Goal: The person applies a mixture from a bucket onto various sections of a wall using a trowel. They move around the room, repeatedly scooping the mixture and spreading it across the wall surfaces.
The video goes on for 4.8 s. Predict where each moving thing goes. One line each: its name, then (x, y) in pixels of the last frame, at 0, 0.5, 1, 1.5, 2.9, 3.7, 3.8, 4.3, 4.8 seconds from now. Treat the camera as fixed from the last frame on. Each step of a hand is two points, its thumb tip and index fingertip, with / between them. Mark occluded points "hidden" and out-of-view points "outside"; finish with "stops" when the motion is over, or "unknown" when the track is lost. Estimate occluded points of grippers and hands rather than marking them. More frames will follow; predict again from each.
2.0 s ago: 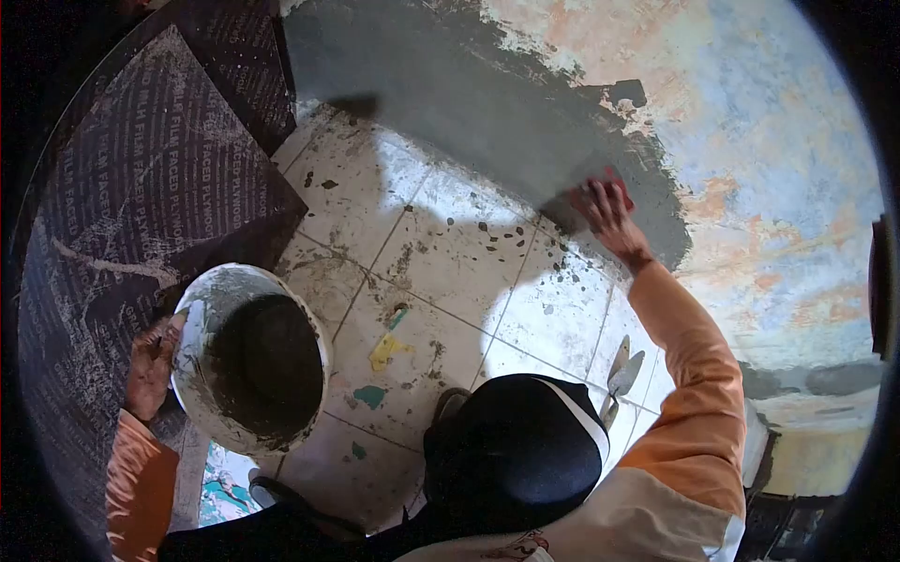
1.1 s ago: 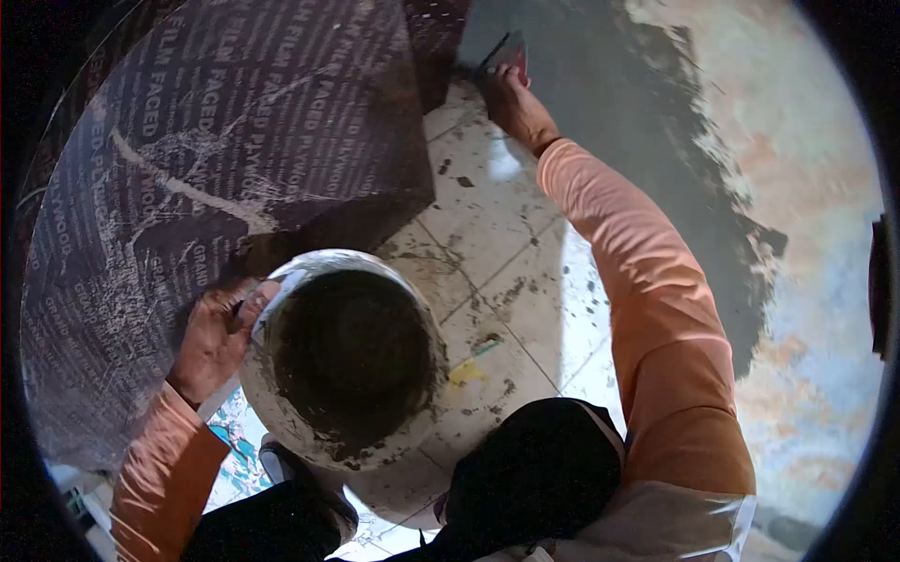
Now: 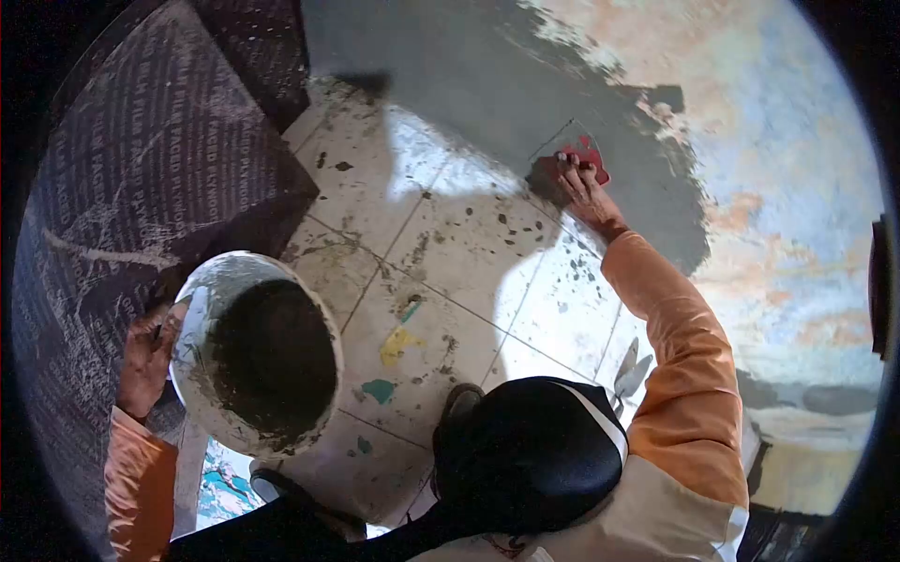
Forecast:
flat trowel with red grip: (577, 156) (650, 253) (337, 42) (393, 67) (435, 22) (565, 87) (599, 118) (689, 251) (648, 317)
left hand: (177, 314)/(188, 318) (170, 311)/(189, 315) (176, 309)/(190, 309) (173, 305)/(186, 308) (171, 310)/(190, 322) (178, 320)/(185, 319) (178, 317)/(188, 316) (165, 312)/(179, 301) (166, 307)/(174, 303)
right hand: (578, 197)/(566, 173) (648, 286)/(645, 259) (350, 83)/(339, 70) (407, 97)/(407, 87) (452, 65)/(421, 32) (562, 129)/(552, 96) (600, 160)/(586, 125) (683, 280)/(684, 258) (650, 324)/(650, 322)

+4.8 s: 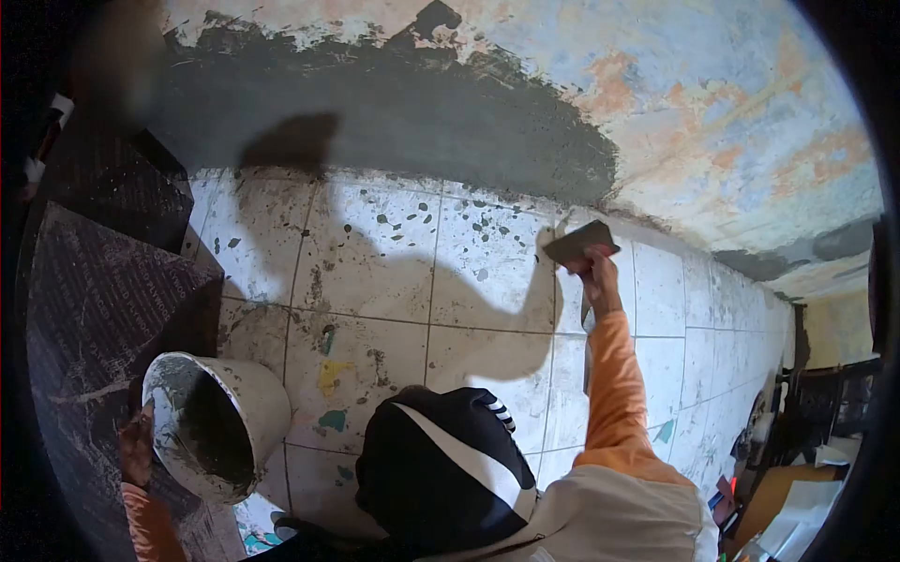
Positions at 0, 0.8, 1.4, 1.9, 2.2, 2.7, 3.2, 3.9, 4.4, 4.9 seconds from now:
flat trowel with red grip: (582, 244) (547, 203) (610, 156) (190, 139) (125, 86) (328, 78) (355, 110) (524, 187) (526, 132) (513, 127)
right hand: (588, 251)/(586, 248) (563, 200)/(556, 195) (621, 167)/(613, 153) (235, 149)/(193, 123) (139, 101)/(121, 95) (359, 112)/(322, 90) (388, 157)/(345, 118) (532, 205)/(530, 185) (544, 136)/(542, 132) (539, 131)/(528, 122)

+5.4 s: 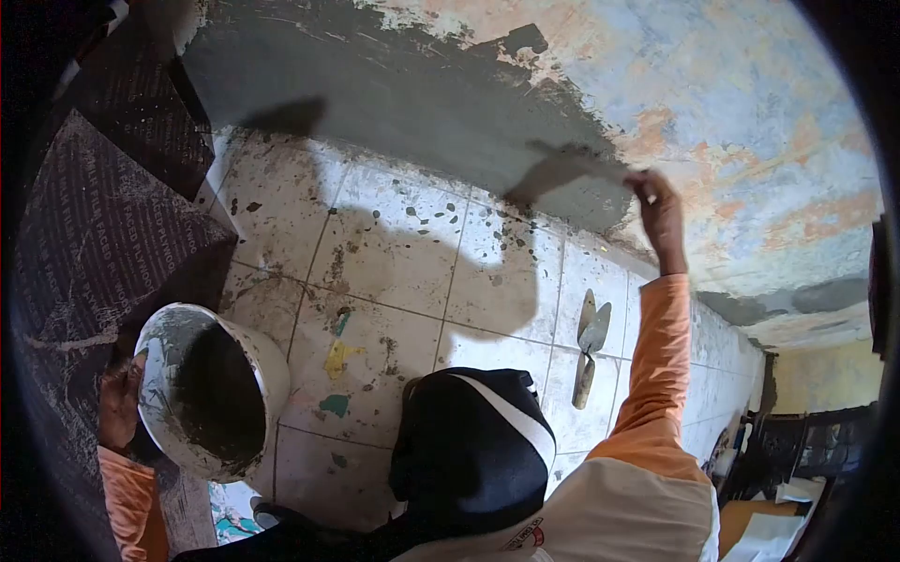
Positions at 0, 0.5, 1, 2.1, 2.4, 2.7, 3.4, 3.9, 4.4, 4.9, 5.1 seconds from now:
white bucket of mortar: (210, 392) (210, 392) (208, 394) (213, 385) (222, 389) (274, 395) (566, 413) (839, 287) (855, 314) (851, 339) (852, 337)
flat trowel with red grip: (619, 173) (638, 184) (611, 195) (711, 155) (577, 306) (589, 448) (643, 543) outside outside (732, 543) (751, 521)
left hand: (137, 362)/(147, 359) (136, 364)/(145, 361) (131, 368)/(139, 360) (156, 387)/(164, 381) (164, 387)/(170, 391) (206, 390)/(204, 381) (559, 414)/(537, 371) (870, 271)/(854, 240) (870, 290)/(860, 276) (867, 321)/(862, 306) (867, 331)/(863, 317)
right hand: (631, 181)/(632, 178) (654, 195)/(652, 190) (626, 206)/(624, 203) (729, 189)/(736, 169) (594, 325)/(591, 312) (601, 455)/(602, 451) (647, 550)/(644, 554) outside outside (735, 544)/(730, 545) (753, 524)/(749, 524)

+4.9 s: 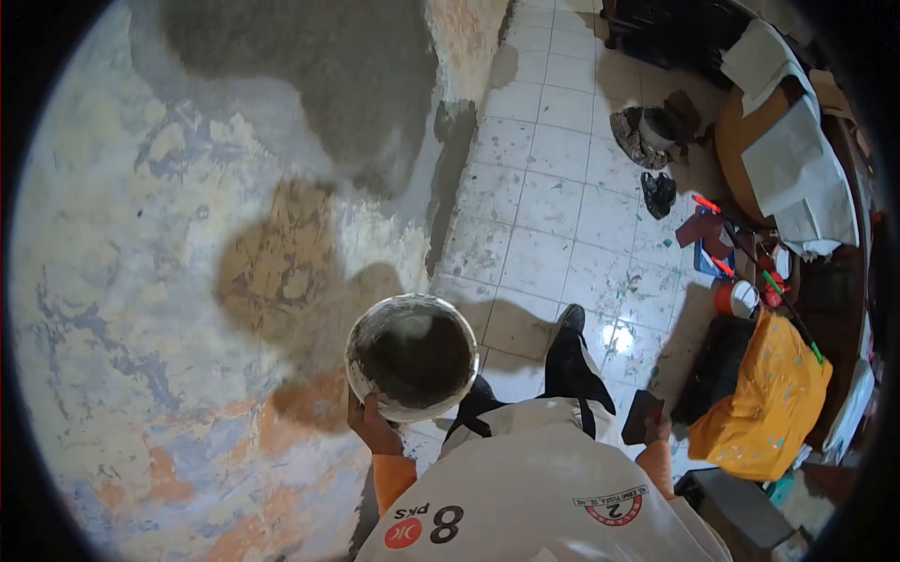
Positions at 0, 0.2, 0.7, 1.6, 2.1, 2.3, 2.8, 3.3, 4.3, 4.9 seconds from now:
white bucket of mortar: (412, 357) (409, 334) (434, 305) (508, 268) (524, 250) (525, 262) (507, 278) (470, 287) (466, 315) (475, 313)
flat trowel with red grip: (643, 417) (669, 353) (686, 346) (653, 182) (519, 258) (526, 285) (512, 302) (490, 284) (431, 250) (442, 257)
left hand: (373, 393)/(360, 374) (385, 378)/(370, 361) (415, 336)/(396, 329) (479, 286)/(462, 279) (507, 269)/(498, 247) (511, 280)/(505, 256) (499, 288)/(490, 277) (459, 298)/(448, 295) (461, 320)/(453, 321) (471, 322)/(462, 320)
right hand: (647, 416)/(651, 409) (673, 360)/(677, 348) (689, 347)/(693, 340) (666, 184)/(662, 181) (527, 262)/(527, 252) (531, 278)/(531, 266) (511, 301)/(509, 292) (497, 279)/(497, 278) (429, 253)/(431, 250) (443, 260)/(444, 256)

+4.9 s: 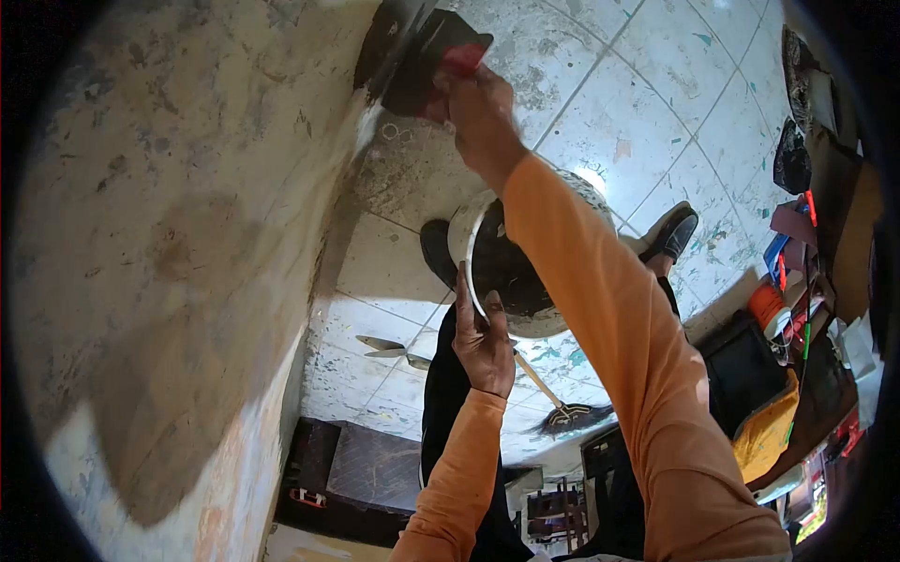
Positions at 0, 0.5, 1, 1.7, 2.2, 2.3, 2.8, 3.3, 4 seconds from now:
white bucket of mortar: (506, 264) (509, 266) (538, 229) (516, 273) (526, 275) (548, 269) (591, 241) (574, 255) (523, 260)
flat trowel with red grip: (436, 63) (437, 64) (380, 82) (411, 47) (406, 36) (443, 88) (418, 4) (421, 121) (443, 68)
left hand: (495, 295)/(462, 269) (507, 295)/(477, 262) (509, 302)/(481, 269) (519, 298)/(497, 264) (521, 301)/(503, 262) (521, 301)/(503, 260) (536, 316)/(526, 284) (552, 319)/(558, 286) (567, 314)/(565, 285)
right hand: (439, 74)/(442, 62) (445, 76)/(444, 68) (376, 113)/(376, 100) (416, 60)/(412, 59) (392, 59)/(396, 56) (446, 112)/(444, 103) (423, 29)/(428, 2) (416, 153)/(413, 142) (439, 82)/(442, 71)

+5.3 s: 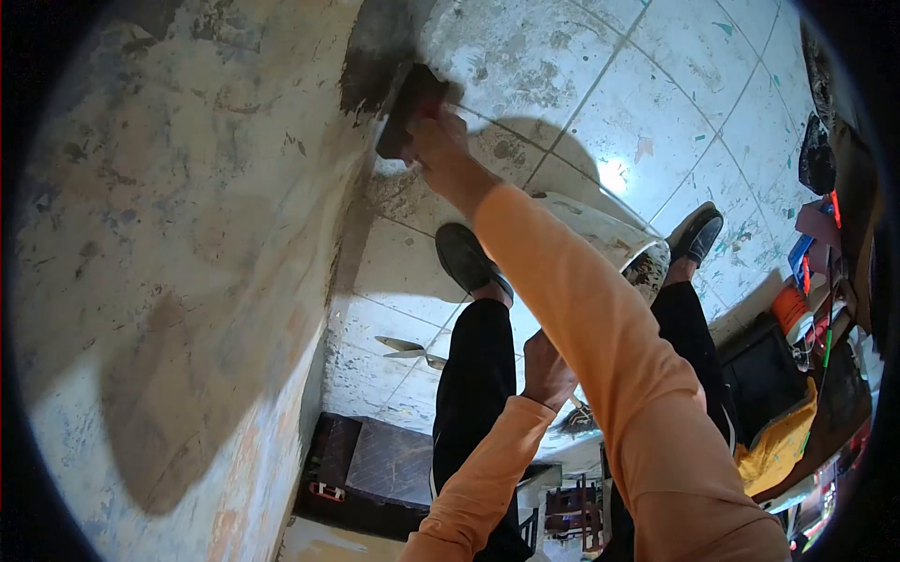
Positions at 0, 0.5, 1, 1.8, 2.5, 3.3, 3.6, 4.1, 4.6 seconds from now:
white bucket of mortar: (607, 250) (610, 247) (600, 241) (669, 243) (764, 265) (863, 251) (856, 262) (813, 224) (637, 249)
flat trowel with red grip: (412, 110) (432, 105) (396, 105) outside (819, 314) (829, 270) (831, 256) (851, 241) outside
left hand: (586, 339)/(585, 325) (590, 341)/(586, 326) (595, 338)/(593, 321) (591, 317)/(591, 296) (739, 296)/(761, 233) (848, 307)/(872, 273) (844, 281)/(866, 240) (793, 256)/(801, 190) (591, 301)/(570, 245)
right hand: (406, 125)/(409, 119) (432, 115)/(433, 113) (398, 112)/(393, 120) (436, 22)/(426, 30) (829, 318)/(821, 293) (770, 241)/(760, 222) (834, 267)/(827, 247) (860, 276)/(851, 254) outside

